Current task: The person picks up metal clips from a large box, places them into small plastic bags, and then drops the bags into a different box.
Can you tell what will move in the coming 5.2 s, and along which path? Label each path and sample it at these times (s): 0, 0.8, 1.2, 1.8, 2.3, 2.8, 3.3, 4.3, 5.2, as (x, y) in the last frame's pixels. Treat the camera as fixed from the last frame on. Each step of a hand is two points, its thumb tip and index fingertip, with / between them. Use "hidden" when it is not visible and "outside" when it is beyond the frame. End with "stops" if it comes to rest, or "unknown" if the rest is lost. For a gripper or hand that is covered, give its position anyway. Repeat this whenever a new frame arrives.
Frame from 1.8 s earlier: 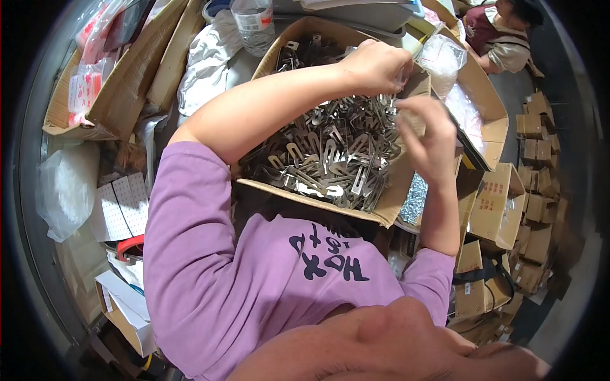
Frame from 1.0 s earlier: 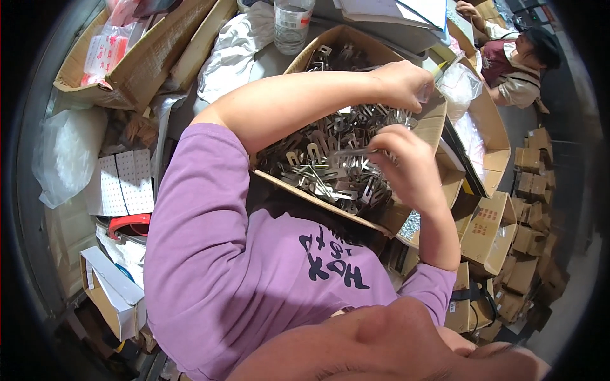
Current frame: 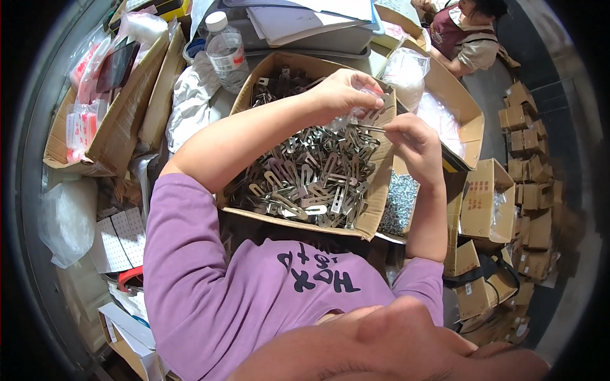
small clear plastic bag: (360, 103) (370, 106) (369, 108) (372, 130) (372, 114) (370, 114) (370, 113) (369, 117) (366, 104)
slotted metal clip: (373, 128) (377, 133) (396, 128) (395, 116) hidden hidden hidden hidden hidden
left hand: (383, 106)/(381, 97) (383, 125)/(383, 114) (383, 132)/(386, 118) (374, 158)/(395, 132) (381, 139)/(393, 111) (380, 139)/(392, 110) (380, 138)/(391, 110) (377, 140)/(391, 112) (375, 130)/(383, 106)
right hand: (390, 133)/(388, 126) (394, 121)/(394, 109) (415, 121)/(414, 118) (413, 112)/(418, 111) (403, 145)/(402, 141) (398, 170)/(394, 165) (393, 168)/(391, 161) (399, 157)/(397, 152) (400, 70)/(398, 69)

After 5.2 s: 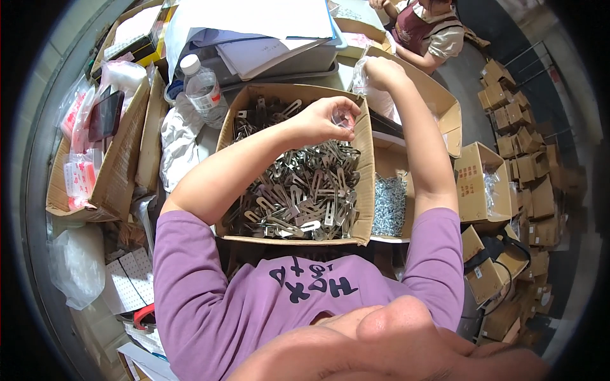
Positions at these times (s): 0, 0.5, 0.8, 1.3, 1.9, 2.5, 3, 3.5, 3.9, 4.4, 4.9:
small clear plastic bag: (341, 118) (343, 118) (342, 119) (343, 116) (352, 127) (355, 140) (357, 129) (490, 179) hidden hidden hidden
small clear plastic bag: hidden hidden hidden hidden hidden hidden hidden hidden hidden (415, 111) (380, 118)
left hand: (354, 140)/(358, 116) (355, 139)/(360, 116) (352, 140)/(357, 117) (355, 136)/(359, 113) (363, 147)/(371, 119) (356, 128)/(354, 126) (352, 112)/(351, 114) (356, 118)/(355, 111) (354, 129)/(353, 120) (355, 135)/(358, 121) (357, 139)/(379, 114)
right hand: (371, 77)/(369, 77) (381, 71)/(379, 67) (376, 78)/(369, 74) (377, 72)/(380, 68) (365, 141)/(364, 132) (367, 134)/(368, 128) (377, 129)/(381, 128) (504, 151)/(505, 158) (423, 122)/(426, 109) (425, 114)/(428, 106) (383, 132)/(382, 120)

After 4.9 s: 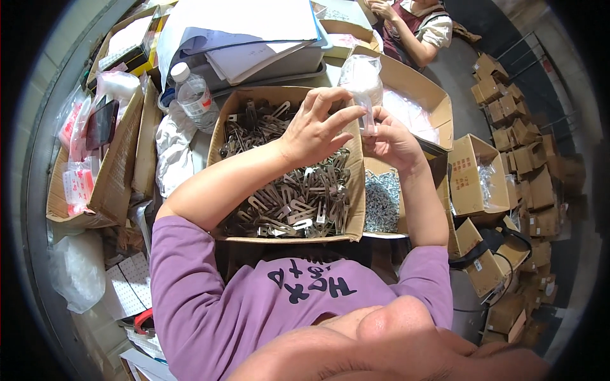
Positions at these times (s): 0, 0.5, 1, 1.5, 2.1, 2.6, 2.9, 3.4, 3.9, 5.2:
small clear plastic bag: (366, 114) (351, 135) (347, 126) (342, 124) (334, 119) (328, 108) (327, 105) (325, 101) (325, 100) (321, 125)
slotted metal clip: hidden hidden hidden hidden hidden hidden (331, 173) (331, 160) (311, 166) (353, 121)
left hand: (345, 137)/(364, 109) (347, 129)/(347, 92) (345, 129)/(337, 124) (342, 130)/(332, 120) (338, 126)/(337, 108) (332, 120)/(331, 101) (332, 117)/(330, 97) (331, 115)/(328, 96) (332, 115)/(328, 96) (342, 121)/(338, 107)
right hand: (370, 128)/(369, 116) (368, 131)/(368, 118) (375, 126)/(376, 116) (363, 145)/(361, 129) (349, 153)/(343, 136) (340, 193)/(339, 188) (346, 174)/(345, 167) (338, 164)/(333, 156) (317, 188)/(314, 179) (363, 119)/(361, 117)

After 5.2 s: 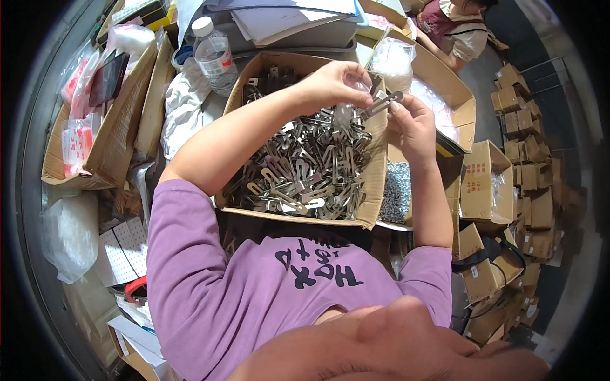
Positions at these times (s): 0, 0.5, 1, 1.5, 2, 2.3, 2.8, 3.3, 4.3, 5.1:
small clear plastic bag: (349, 103) (346, 118) (350, 114) (358, 116) (366, 96) (365, 100) (369, 107) (366, 109) (361, 88) (365, 109)
slotted metal clip: (382, 104) (380, 114) (396, 116) (379, 112) hidden hidden hidden hidden hidden hidden
left hand: (373, 103)/(369, 87) (371, 116)/(369, 103) (372, 117)/(376, 102) (372, 140)/(378, 120) (376, 122)/(379, 94) (377, 127)/(381, 100) (378, 134)/(382, 109) (378, 134)/(383, 108) (375, 113)/(376, 89) (366, 120)/(381, 98)
right hand: (393, 104)/(390, 102) (408, 106)/(407, 92) (405, 121)/(406, 111) (399, 119)/(397, 112) (383, 146)/(381, 142) (401, 133)/(400, 130) (415, 130)/(414, 128) (394, 89)/(392, 80) (400, 54)/(402, 48) (375, 116)/(372, 109)

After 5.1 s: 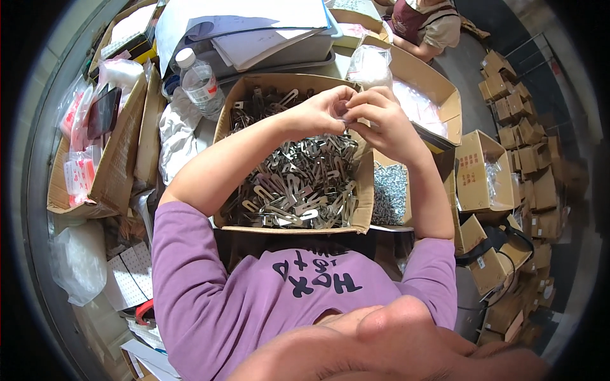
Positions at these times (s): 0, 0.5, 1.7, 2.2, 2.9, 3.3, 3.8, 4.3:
small clear plastic bag: hidden hidden hidden (428, 110) (340, 78) (334, 91) (324, 90) (340, 97)
slotted metal clip: hidden hidden hidden hidden hidden hidden (346, 117) (365, 94)
left hand: (348, 129)/(360, 106) (353, 106)/(353, 108) (350, 103)/(352, 94) (351, 103)/(353, 93) (335, 72)/(337, 75) (334, 75)/(330, 78) (332, 77)/(327, 80) (347, 108)/(338, 95)
right hand: (356, 124)/(352, 117) (364, 115)/(367, 110) (420, 115)/(423, 114) (432, 113)/(432, 114) (350, 112)/(351, 114) (326, 127)/(326, 120) (357, 118)/(359, 114) (378, 99)/(383, 100)

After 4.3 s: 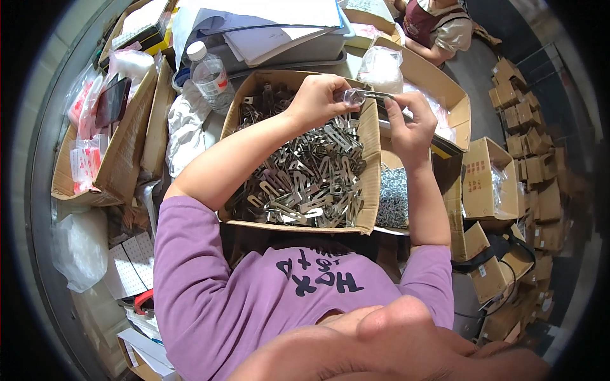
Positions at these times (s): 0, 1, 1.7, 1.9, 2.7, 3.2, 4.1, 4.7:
small clear plastic bag: (351, 97) (350, 117) (348, 111) (347, 112) (346, 107) (348, 103) (358, 113) (359, 113)
left hand: (357, 108)/(348, 95) (356, 137)/(369, 97) (358, 133)/(355, 115) (356, 134)/(353, 116) (359, 130)/(354, 112) (360, 124)/(357, 108) (365, 111)/(370, 103) (360, 99)/(363, 103)
right hand: (388, 101)/(393, 102) (350, 146)/(349, 128) (375, 155)/(374, 148) (380, 153)/(379, 147) (373, 72)/(371, 69) (383, 59)/(383, 53) (373, 114)/(375, 110) (376, 118)/(379, 119)

